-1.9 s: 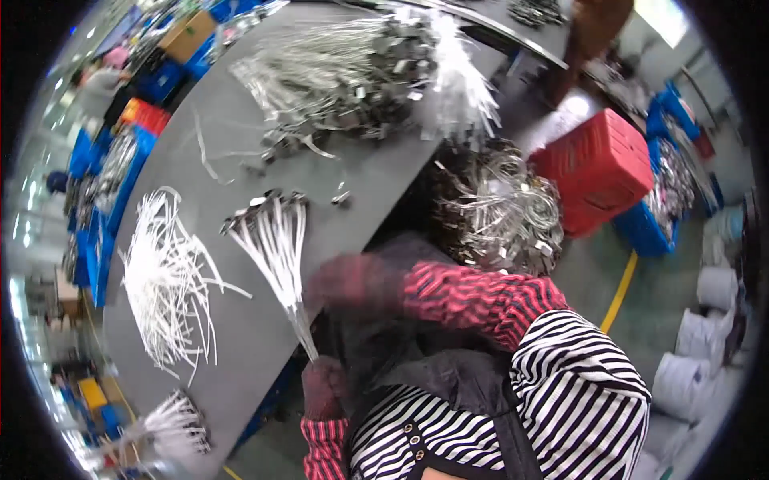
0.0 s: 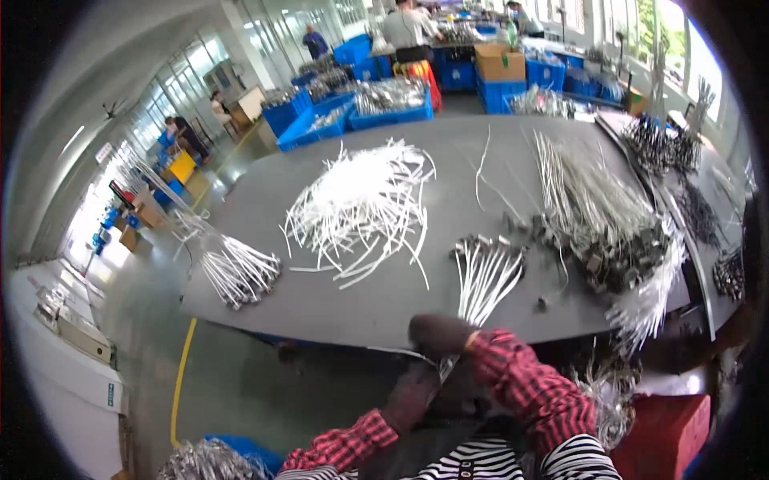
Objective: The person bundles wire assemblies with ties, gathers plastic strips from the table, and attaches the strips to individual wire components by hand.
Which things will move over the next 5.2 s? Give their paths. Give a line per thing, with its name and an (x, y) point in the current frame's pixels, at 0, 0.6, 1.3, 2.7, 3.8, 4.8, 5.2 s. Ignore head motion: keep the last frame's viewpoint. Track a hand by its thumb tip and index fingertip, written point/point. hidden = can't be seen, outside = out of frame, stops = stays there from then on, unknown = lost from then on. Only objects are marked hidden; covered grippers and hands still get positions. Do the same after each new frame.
bundle of white-sleeved wires with metal ends: (475, 312) (462, 334) (467, 333) (464, 337) (479, 332) (474, 334) (470, 343)
white tie strip: (402, 353) (412, 355) hidden (458, 398) (439, 327) (456, 360) (462, 372)
left hand: (431, 388)/(436, 374) (446, 374)/(454, 376) (428, 372)/(432, 366) (441, 366)/(443, 341) (435, 372)/(437, 380) (447, 377)/(444, 373) (440, 369)/(442, 363)
right hand: (420, 346)/(409, 340) (452, 385)/(448, 386) (435, 387)/(430, 373) (461, 369)/(458, 361) (442, 387)/(436, 373) (457, 378)/(453, 367) (465, 383)/(460, 366)

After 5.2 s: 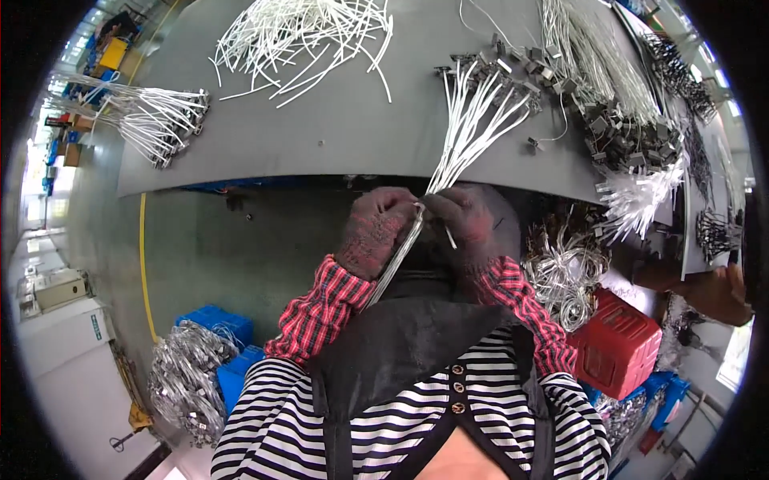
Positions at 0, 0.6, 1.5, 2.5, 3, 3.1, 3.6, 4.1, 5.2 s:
bundle of white-sleeved wires with metal ends: (445, 174) (429, 179) (150, 122) (146, 110) (128, 121) stops
white tie strip: (433, 211) (406, 215) (93, 91) hidden hidden hidden hidden hidden hidden
handful of white plastic strips: hidden hidden hidden hidden hidden hidden hidden (341, 21) (336, 40)
left hand: (404, 204)/(406, 196) (386, 210)/(392, 210) (74, 138)/(73, 134) (127, 99)/(120, 105) (287, 25)/(267, 7) (294, 22)/outside (342, 20)/(357, 14) (334, 37)/(336, 25) (315, 17)/(330, 19)
right hand: (435, 226)/(430, 202) (452, 232)/(445, 232) (447, 207)/(440, 207) (452, 146)/(456, 129) (442, 156)/(451, 135) (439, 162)/(447, 138) (434, 170)/(443, 141) (432, 156)/(440, 139) (323, 57)/(363, 16)

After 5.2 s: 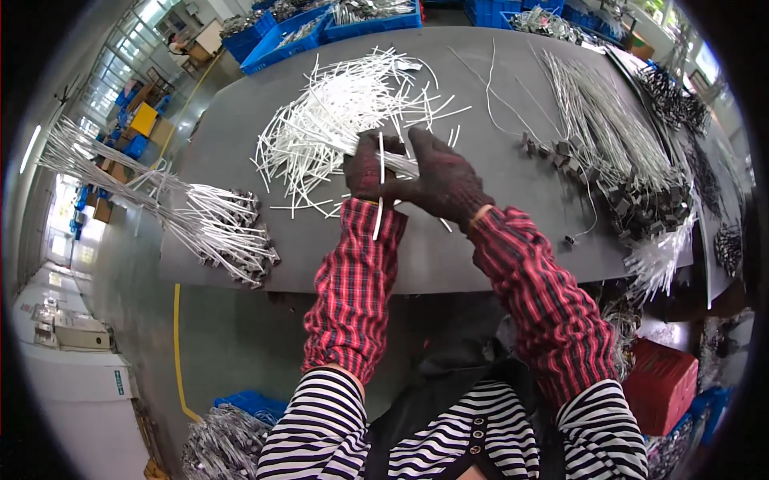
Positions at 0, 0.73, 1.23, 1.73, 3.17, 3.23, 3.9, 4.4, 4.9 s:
handful of white plastic strips: (390, 162) (395, 180) (371, 196) (389, 226) (474, 184) (474, 181) (466, 197) (438, 189) (473, 208)
left hand: (364, 133)/(378, 134) (373, 151)/(382, 158) (358, 167)/(370, 172) (377, 204)/(389, 210) (472, 199)/(473, 185) (475, 201)/(476, 186) (478, 206)/(474, 187) (457, 193)/(456, 187) (495, 197)/(500, 191)
right hand: (389, 190)/(415, 138) (409, 203)/(418, 211) (429, 187)/(439, 191) (446, 170)/(439, 159) (465, 171)/(503, 103) (461, 178)/(482, 111) (455, 210)/(450, 172) (507, 191)/(511, 153) (545, 196)/(529, 184)

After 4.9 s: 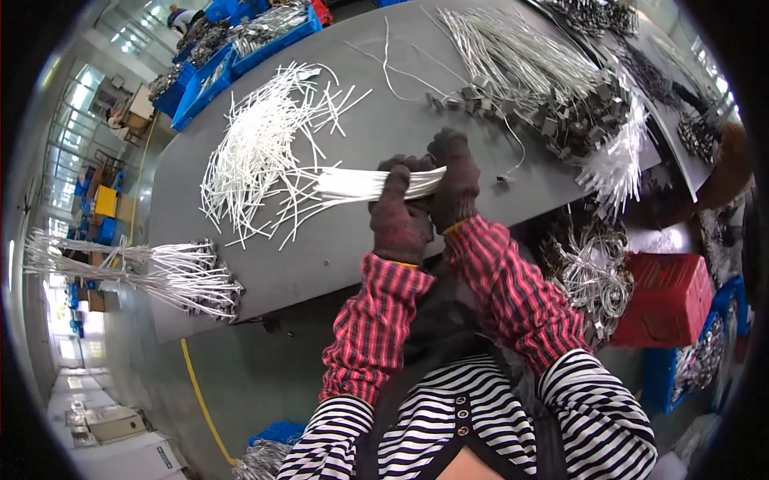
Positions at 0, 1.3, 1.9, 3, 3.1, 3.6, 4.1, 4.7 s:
handful of white plastic strips: (379, 184) (483, 195) (512, 222) (432, 183) (465, 192) (466, 198) (455, 197) (395, 196)
wire with metal end: (517, 138) (517, 158) (524, 178) (528, 283) (520, 262) (434, 151) (438, 140) (443, 137)
left hand: (392, 166)/(397, 159) (499, 222)/(503, 223) (534, 251)/(535, 246) (464, 192)/(471, 194) (491, 210)/(499, 218) (498, 222)/(499, 223) (488, 220)/(492, 224) (429, 204)/(434, 209)
right hand: (448, 146)/(432, 141) (509, 246)/(511, 229) (531, 306)/(536, 293) (583, 373)/(584, 364) (571, 348)/(573, 336) (509, 259)/(519, 232) (502, 261)/(507, 227) (484, 226)/(494, 199)

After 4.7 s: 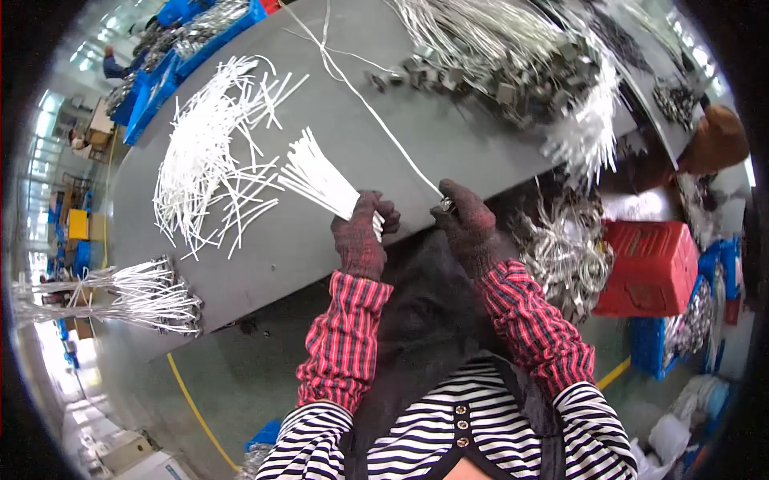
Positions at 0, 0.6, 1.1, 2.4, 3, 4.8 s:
handful of white plastic strips: (333, 190) (304, 205) (330, 164) (293, 163) (293, 163) (413, 158)
wire with metal end: (375, 118) (332, 112) stops
wire with metal end: (324, 46) (319, 46) (343, 112) (464, 249) (467, 242) (359, 103)
left hand: (371, 193)/(378, 198) (330, 213)/(339, 212) (368, 172)/(368, 164) (315, 151)/(328, 151) (320, 154)/(334, 152) (447, 168)/(454, 171)
right hand: (436, 211)/(445, 180) (368, 83)/(361, 74) (398, 208)/(390, 193) (568, 336)/(568, 332) (575, 324)/(575, 318) (471, 233)/(471, 230)

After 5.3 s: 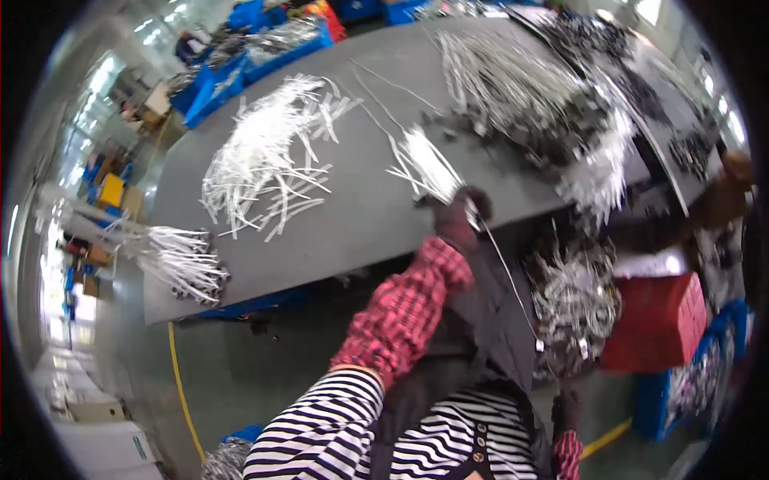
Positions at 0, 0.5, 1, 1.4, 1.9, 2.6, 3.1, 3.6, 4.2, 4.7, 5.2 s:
handful of white plastic strips: (437, 176) (404, 158) (431, 186) (375, 170) (360, 178) (498, 192) (472, 181) (482, 184) (443, 169) (430, 168) (448, 177)
wire with metal end: (511, 278) (496, 276) (391, 136) (403, 161) stops
wire with metal end: hidden hidden hidden hidden hidden (521, 182) (526, 167) (514, 174) (522, 294) (512, 289) (416, 139)
left hand: (464, 188)/(474, 194) (434, 166)/(442, 169) (457, 208)/(461, 218) (401, 187)/(406, 193) (389, 187)/(400, 184) (517, 213)/(519, 220) (495, 200)/(497, 207) (502, 198)/(508, 205) (469, 172)/(479, 179) (460, 182)/(468, 187) (450, 205)/(444, 209)
right hand: (564, 390)/(561, 394) (566, 386)/(564, 387) (471, 216)/(482, 206) (538, 174)/(537, 157) (532, 166)/(525, 141) (516, 259)/(513, 245) (548, 230)/(543, 216) (507, 265)/(504, 253) (561, 418)/(562, 414) (559, 397)/(559, 392) (470, 225)/(481, 195)

